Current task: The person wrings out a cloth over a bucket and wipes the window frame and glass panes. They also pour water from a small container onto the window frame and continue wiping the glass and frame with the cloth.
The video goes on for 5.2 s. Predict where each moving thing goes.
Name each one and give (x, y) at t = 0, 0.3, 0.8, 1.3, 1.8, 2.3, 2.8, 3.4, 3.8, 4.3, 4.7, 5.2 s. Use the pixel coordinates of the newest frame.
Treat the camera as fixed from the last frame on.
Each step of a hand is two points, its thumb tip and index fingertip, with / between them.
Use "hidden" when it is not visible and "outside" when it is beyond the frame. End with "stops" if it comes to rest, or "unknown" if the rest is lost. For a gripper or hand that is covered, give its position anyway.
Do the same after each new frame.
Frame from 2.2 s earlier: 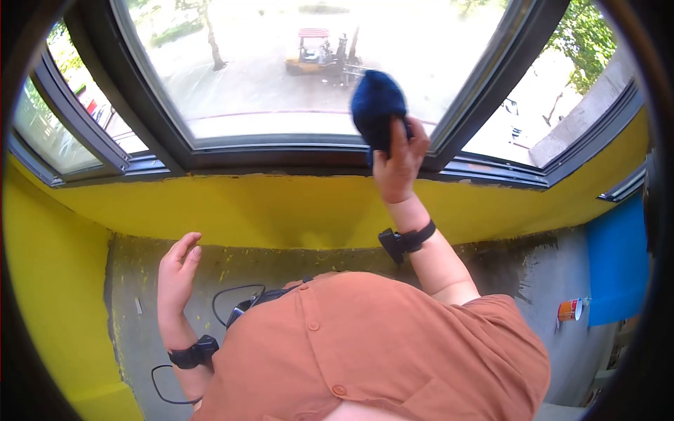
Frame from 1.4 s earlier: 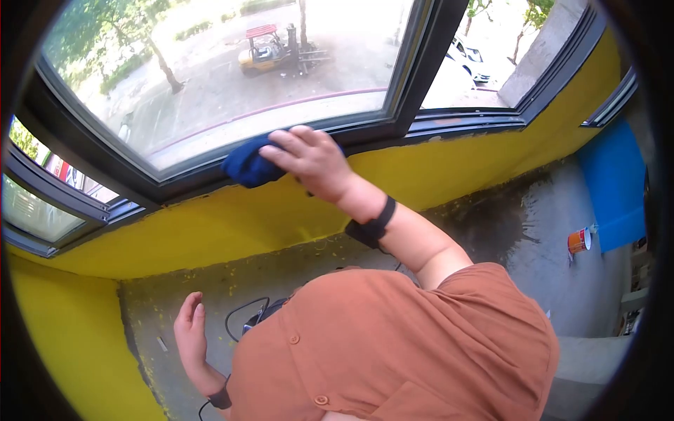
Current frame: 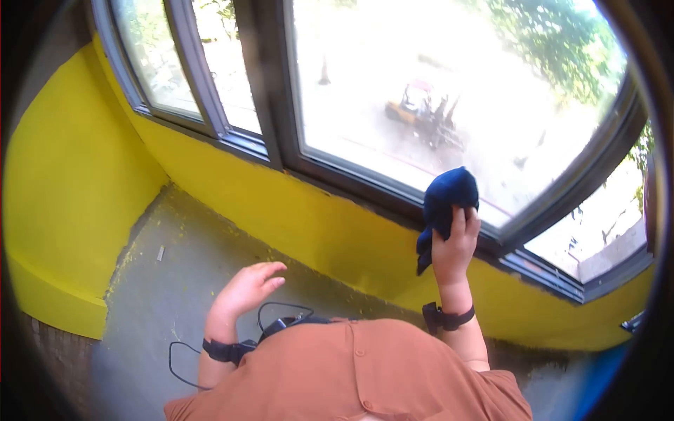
blue cloth: (447, 202) (332, 144) (295, 189) (164, 210) (180, 132) (143, 10) outside outside (138, 47) outside outside outside
dark-framed sliding window sash: (156, 58) (156, 58) (156, 58) (156, 58) (156, 58) (169, 32) (157, 23) (131, 35) (124, 43) stops
left hand: (282, 282)/(282, 267) (218, 274)/(220, 262) (169, 280)/(167, 264) (154, 207)/(161, 199) (154, 143)/(168, 127) (145, 99)/(136, 91) (139, 76)/(129, 69) (147, 72)/(135, 63) stops
right hand: (442, 226)/(458, 200) (340, 172)/(335, 140) (290, 186)/(301, 167) (169, 206)/(175, 185) (176, 143)/(189, 123) (151, 18)/outside unknown

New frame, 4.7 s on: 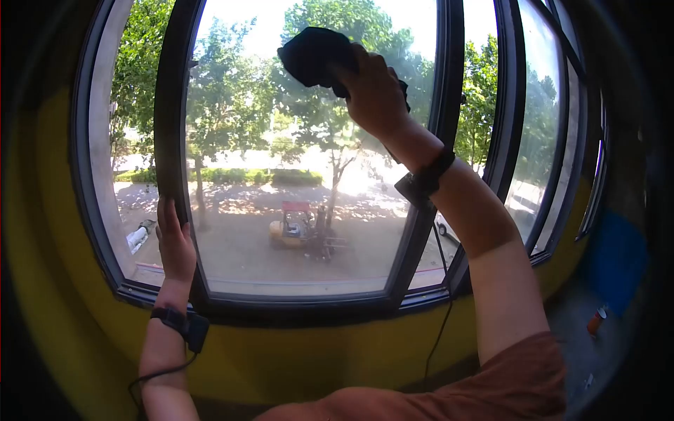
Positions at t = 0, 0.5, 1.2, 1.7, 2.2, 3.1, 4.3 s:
blue cloth: (321, 59) (349, 54) (400, 31) (339, 221) (394, 131) (375, 300) (239, 298)
right hand: (350, 88)/(331, 66) (370, 68)/(356, 49) (415, 43)/(406, 30) (353, 235)/(337, 228) (425, 137)/(406, 129) (386, 312)/(381, 310) (248, 321)/(237, 310)

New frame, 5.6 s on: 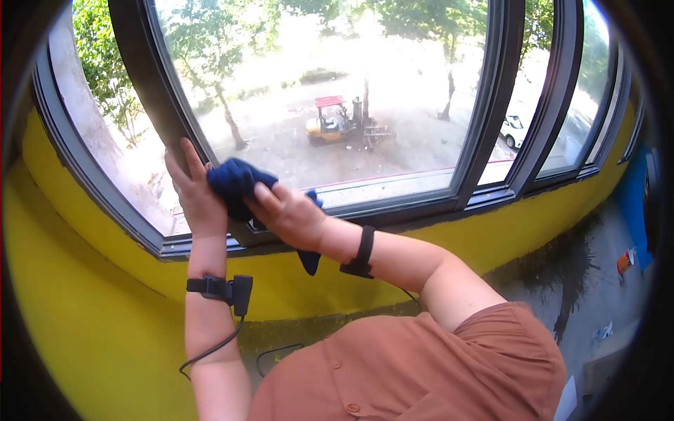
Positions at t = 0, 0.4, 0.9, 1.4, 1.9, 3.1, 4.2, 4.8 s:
blue cloth: (244, 187) (319, 209) outside (221, 144) hidden outside (269, 237) (412, 210)
dark-framed sliding window sash: (326, 84) (326, 84) (329, 36) (338, 11) outside (346, 118) stops
left hand: (208, 165)/(186, 136) (205, 167)/(183, 139) (205, 169)/(184, 140) (215, 175)/(181, 156) (241, 181)/(192, 158) (218, 180)/(193, 153) (205, 176)/(204, 162) (210, 175)/(202, 169)
right hand: (270, 212)/(248, 197) (341, 205)/(328, 202) outside (252, 142)/(229, 138) unknown

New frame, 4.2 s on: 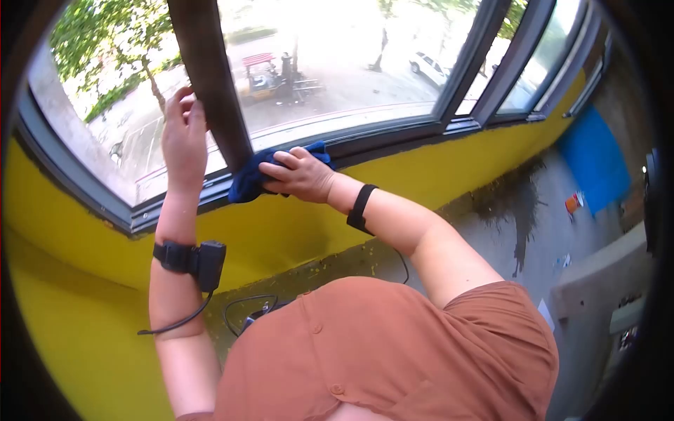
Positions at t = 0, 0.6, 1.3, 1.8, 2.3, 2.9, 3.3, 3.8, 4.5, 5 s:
blue cloth: (265, 174) (402, 135) (465, 150) (441, 123) (455, 190) (460, 171) (458, 165) (415, 172) (423, 174) (447, 164)
dark-framed sliding window sash: (348, 58) (348, 58) (348, 58) (348, 58) (370, 52) (432, 79) (466, 71) outside stops
dark-framed sliding window sash: hidden hidden hidden hidden (360, 55) (360, 55) (360, 55) (360, 55) (360, 55) outside
left hand: (197, 103)/(191, 89) (205, 101)/(187, 99) (185, 104)/(171, 102) (173, 101)/(158, 106) (215, 87)/(191, 83) (316, 66)/(292, 68) (349, 77)/(318, 63) (406, 165)/(391, 147) (424, 175)/(402, 158) (188, 34)/(143, 48)
right hand: (283, 187)/(267, 187) (417, 147)/(407, 136) (470, 135)/(476, 123) (443, 138)/(444, 118) (459, 176)/(455, 171) (473, 155)/(459, 149) (475, 157)/(456, 154) (426, 156)/(402, 160) (439, 177)/(403, 170) (459, 162)/(444, 153)

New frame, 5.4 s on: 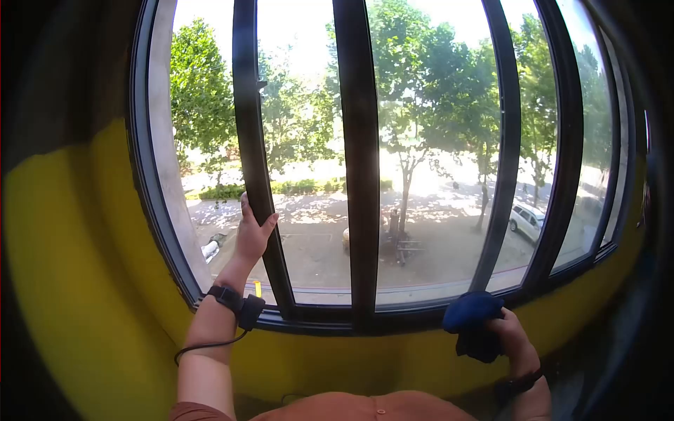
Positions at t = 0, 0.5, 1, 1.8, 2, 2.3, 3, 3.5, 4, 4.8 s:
blue cloth: (474, 323) (452, 329) (369, 156) (218, 73) (205, 94) (203, 148) (235, 113) (266, 208) (298, 194) (343, 181)
dark-framed sliding window sash: (384, 153) (356, 150) (289, 150) (257, 167) stops
left hand: (275, 215)/(243, 191) (253, 220)/(222, 198) (210, 219)/(190, 195) (206, 224)/(193, 197) (207, 224)/(194, 199) (196, 222)/(184, 200) (206, 224)/(189, 201) (206, 224)/(190, 203) (205, 224)/(190, 203) (198, 219)/(183, 203)
right hand: (485, 319)/(477, 308) (466, 327)/(463, 306) (371, 114)/(379, 120) (204, 70)/(199, 52) (202, 103)/(190, 87) (205, 178)/(185, 163) (253, 115)/(220, 103) (272, 227)/(252, 217) (309, 202)/(289, 196) (333, 192)/(347, 168)

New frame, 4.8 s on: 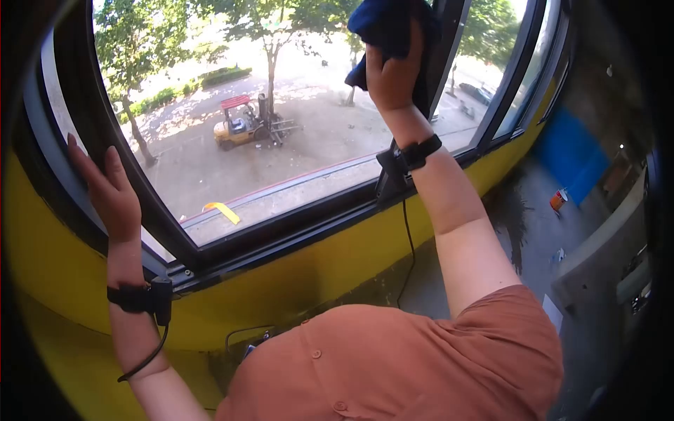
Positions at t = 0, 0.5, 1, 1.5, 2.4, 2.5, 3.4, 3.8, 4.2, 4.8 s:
blue cloth: (390, 29) (359, 172) (298, 44) (177, 181) (341, 192) (340, 192) (213, 260) (205, 269) (341, 241) (400, 252)
left hand: (109, 148)/(75, 132) (104, 151)/(102, 142) (110, 153)/(99, 143) (100, 163)/(114, 149) (97, 165)/(93, 161) (97, 165)/(95, 160) (102, 158)/(94, 152) (101, 159)/(90, 154) (99, 163)/(84, 161) (109, 153)/(112, 121)
right hand: (365, 42)/(403, 16) (345, 189)/(356, 166) (266, 77)/(299, 27) (181, 202)/(159, 196) (355, 204)/(362, 181) (353, 201)/(362, 179) (199, 273)/(192, 267) (222, 272)/(208, 263) (352, 225)/(343, 217) (411, 241)/(406, 230)

